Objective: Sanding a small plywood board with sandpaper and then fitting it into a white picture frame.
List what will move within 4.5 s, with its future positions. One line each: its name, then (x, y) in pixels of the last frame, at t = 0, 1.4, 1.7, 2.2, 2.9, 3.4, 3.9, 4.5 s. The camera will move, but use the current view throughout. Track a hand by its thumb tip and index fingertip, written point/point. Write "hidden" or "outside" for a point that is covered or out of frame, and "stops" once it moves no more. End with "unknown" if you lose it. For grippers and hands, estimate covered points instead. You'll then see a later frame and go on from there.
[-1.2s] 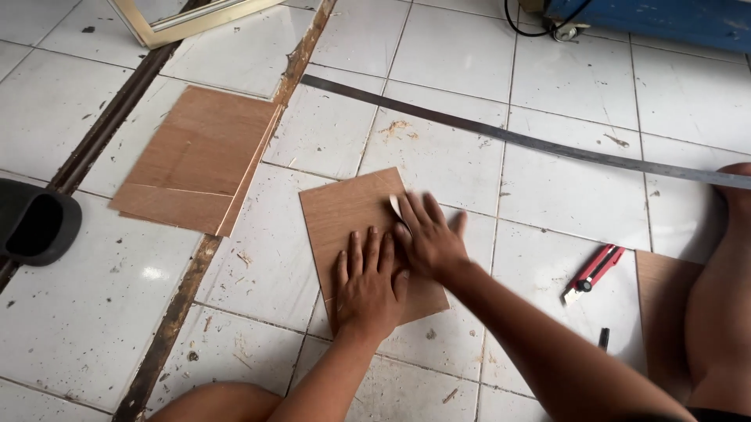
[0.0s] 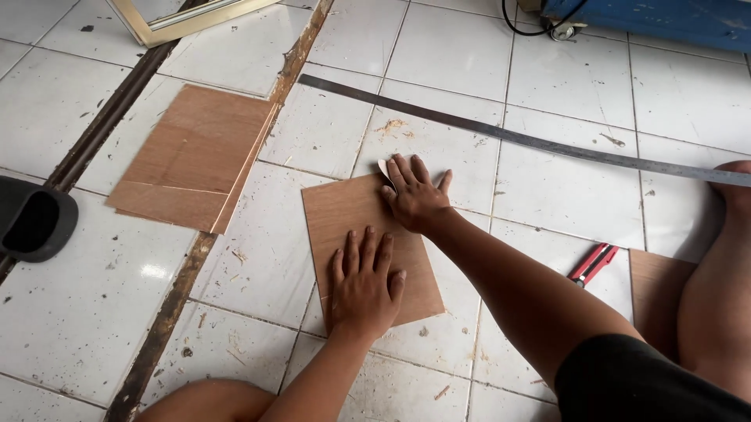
small piece of sandpaper: (387, 171) (413, 245) (437, 322) (384, 171) (421, 278) (391, 182) (504, 285) (459, 312)
left hand: (402, 272)/(389, 236) (402, 277)/(388, 241) (403, 282)/(387, 244) (402, 278)/(390, 242) (399, 277)/(387, 240) (400, 275)/(387, 239) (353, 336)/(349, 305) (390, 339)/(379, 293)
right hand: (384, 188)/(392, 164) (408, 274)/(413, 237) (434, 354)/(435, 308) (385, 189)/(391, 166) (418, 305)/(422, 265) (385, 206)/(392, 178) (497, 312)/(506, 273) (459, 336)/(467, 298)

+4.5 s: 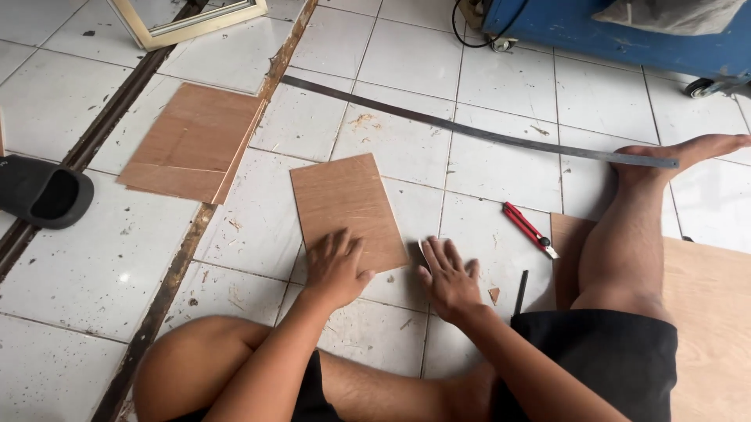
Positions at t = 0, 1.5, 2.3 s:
small piece of sandpaper: (420, 252) (396, 253) (369, 183)
left hand: (367, 273)/(358, 241) (380, 251)/(356, 207) (371, 256)/(362, 206)
right hand: (419, 268)/(427, 244) (396, 275)/(398, 243) (367, 202)/(372, 180)

